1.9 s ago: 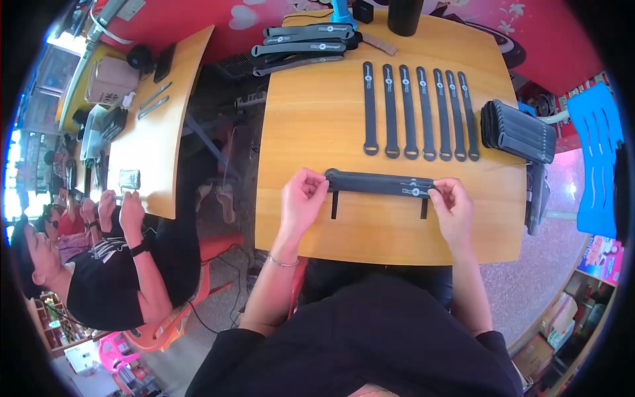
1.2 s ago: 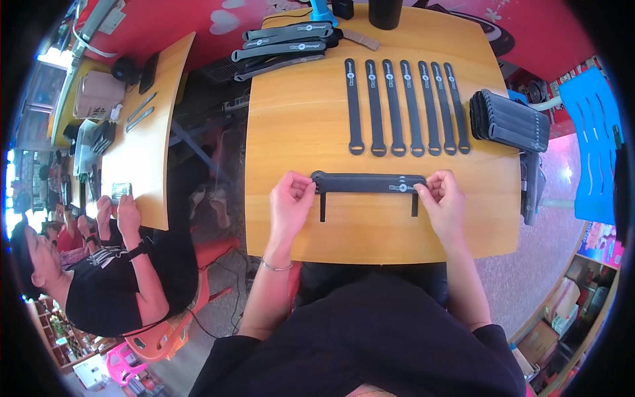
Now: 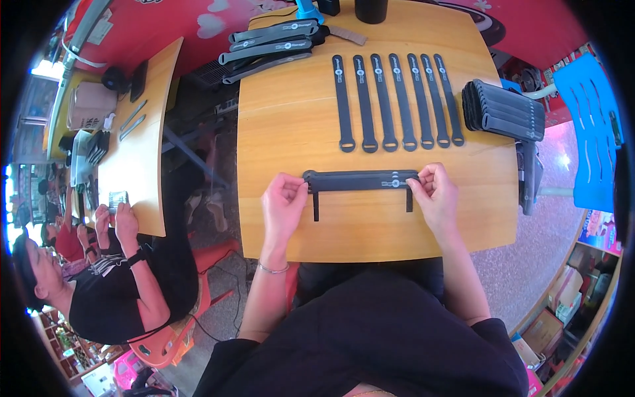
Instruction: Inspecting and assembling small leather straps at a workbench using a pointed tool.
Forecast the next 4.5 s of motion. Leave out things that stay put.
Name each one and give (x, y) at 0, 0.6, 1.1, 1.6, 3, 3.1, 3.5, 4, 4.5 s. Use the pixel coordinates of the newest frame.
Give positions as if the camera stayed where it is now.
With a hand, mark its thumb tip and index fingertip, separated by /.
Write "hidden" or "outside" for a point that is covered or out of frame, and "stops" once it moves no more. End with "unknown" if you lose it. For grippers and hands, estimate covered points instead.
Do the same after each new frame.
left hand: (307, 183)/(304, 184) (308, 182)/(304, 183) (307, 182)/(303, 181) (308, 186)/(304, 181) (402, 222)/(396, 184) (403, 222)/(398, 185) (410, 221)/(407, 184) (407, 218)/(408, 186) (340, 132)/(325, 114)
right hand: (412, 177)/(425, 174) (413, 177)/(425, 174) (411, 176)/(424, 174) (412, 177)/(425, 172) (417, 177)/(422, 167) (418, 177)/(423, 168) (420, 176)/(426, 165) (423, 176)/(426, 163) (425, 170)/(426, 168)

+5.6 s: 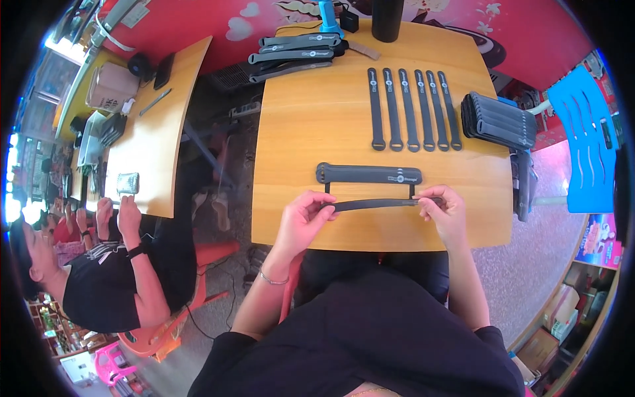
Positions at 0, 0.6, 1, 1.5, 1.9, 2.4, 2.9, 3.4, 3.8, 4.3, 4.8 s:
dark gray strap with white logo: (375, 203) (370, 186) (369, 183) (367, 183) (368, 183) (367, 182) stops
left hand: (333, 206)/(337, 198) (318, 180)/(317, 177) (321, 178)/(319, 177) (320, 177)/(317, 175) (319, 178)/(317, 176) (319, 177)/(316, 175) (320, 175)/(317, 173) (321, 176)/(319, 174) (320, 174)/(317, 172) (336, 185)/(335, 179) (387, 140)/(377, 122)
right hand: (424, 197)/(424, 191) (421, 187)/(424, 181) (420, 184)/(423, 178) (418, 182)/(424, 175) (416, 182)/(426, 178) (415, 181)/(425, 178) (417, 179)/(428, 176) (417, 179)/(425, 173) (420, 179)/(426, 171) (427, 174)/(427, 179) (426, 177)/(428, 174)

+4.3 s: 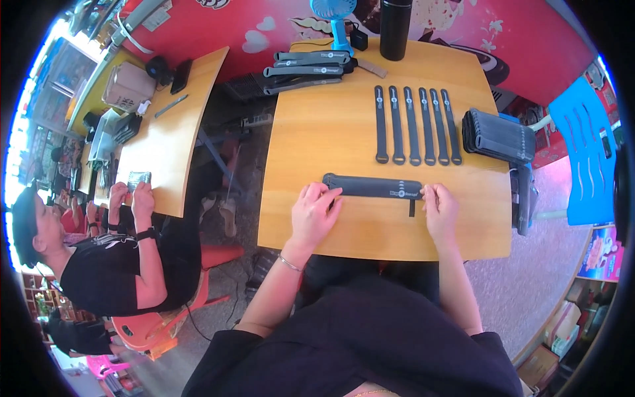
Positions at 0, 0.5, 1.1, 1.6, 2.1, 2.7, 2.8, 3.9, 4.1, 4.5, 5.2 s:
dark gray strap with white logo: (381, 124) (381, 124) (357, 118) (381, 211) (377, 206) (372, 197) stops
left hand: (341, 195)/(340, 189) (391, 155)/(382, 137) (345, 144)/(338, 132) (352, 217)/(356, 209) (334, 203)/(342, 197) (327, 191)/(323, 189) stops
right hand: (428, 188)/(427, 193) (426, 191)/(429, 188) (425, 193)/(427, 184) (426, 200)/(426, 187) (429, 204)/(425, 195) (421, 196)/(433, 188) stops

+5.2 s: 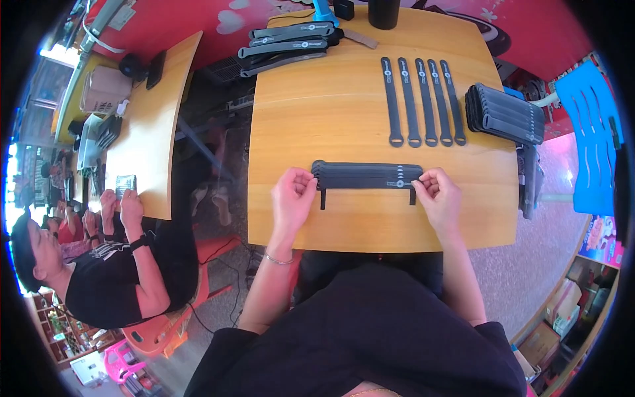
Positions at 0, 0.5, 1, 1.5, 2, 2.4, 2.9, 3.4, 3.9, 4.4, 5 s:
dark gray strap with white logo: (391, 101) (391, 101) (391, 101) (389, 99) (354, 96) (360, 97) (408, 180) (371, 206) (368, 190) stops
left hand: (317, 177)/(313, 175) (317, 176)/(314, 176) (316, 178)/(314, 174) (399, 130)/(399, 118) (351, 123)/(347, 104) (354, 117)/(346, 106) (366, 187)/(370, 180) (330, 206)/(336, 199) (320, 185)/(321, 181) (320, 183)/(316, 182) (318, 181)/(315, 182)
right hand: (418, 181)/(425, 178) (418, 180)/(427, 178) (422, 180)/(428, 177) (433, 175)/(433, 177) (432, 175)/(433, 178) (432, 175)/(433, 178) (437, 172)/(451, 139) (426, 198)/(423, 193) (426, 187)/(427, 181) (423, 184)/(426, 181) (422, 183)/(425, 180)

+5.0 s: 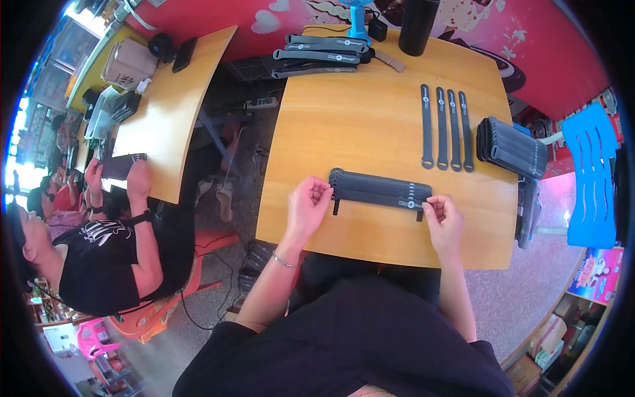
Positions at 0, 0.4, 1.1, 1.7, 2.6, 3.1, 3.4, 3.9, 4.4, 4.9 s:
dark gray strap with white logo: (427, 126) (427, 126) (427, 126) (427, 126) (427, 126) (427, 126) (427, 126) (427, 124) (411, 132) (389, 218)
right hand: (429, 202)/(432, 199) (428, 203)/(433, 200) (425, 202)/(432, 202) (424, 202)/(432, 201) (432, 201)/(435, 198) (445, 203)/(444, 198) (450, 199)/(446, 198) (428, 132)/(439, 117) (398, 150)/(397, 144) (438, 214)/(439, 209)

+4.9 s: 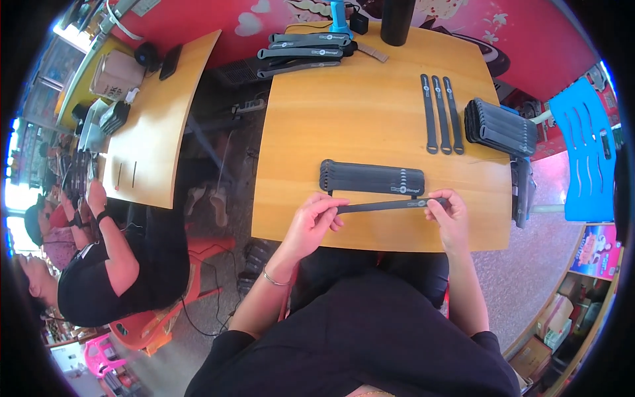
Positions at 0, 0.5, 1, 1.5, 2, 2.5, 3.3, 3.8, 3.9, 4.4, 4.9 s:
dark gray strap with white logo: (383, 205) (374, 194) (372, 192) (371, 191) (370, 190) (369, 189) (369, 189) (361, 189) stops
dark gray strap with white logo: (430, 113) (430, 113) (430, 113) (430, 113) (430, 113) (430, 113) (430, 113) (430, 113) (434, 112) (412, 107) (432, 197)
left hand: (339, 208)/(349, 200) (327, 191)/(328, 185) (324, 186)/(319, 185) (323, 185)/(319, 184) (324, 184)/(319, 184) (323, 184)/(319, 184) (321, 184)/(319, 182) (386, 210)/(388, 178) (411, 218)/(412, 176) (426, 224)/(423, 175) (374, 196)/(380, 188)
right hand: (432, 198)/(432, 192) (428, 194)/(430, 188) (423, 194)/(427, 190) (421, 191)/(426, 189) (420, 190)/(426, 187) (417, 191)/(426, 189) (419, 190)/(426, 187) (444, 134)/(445, 129) (436, 124)/(441, 115) (416, 126)/(419, 115) (410, 192)/(410, 185)

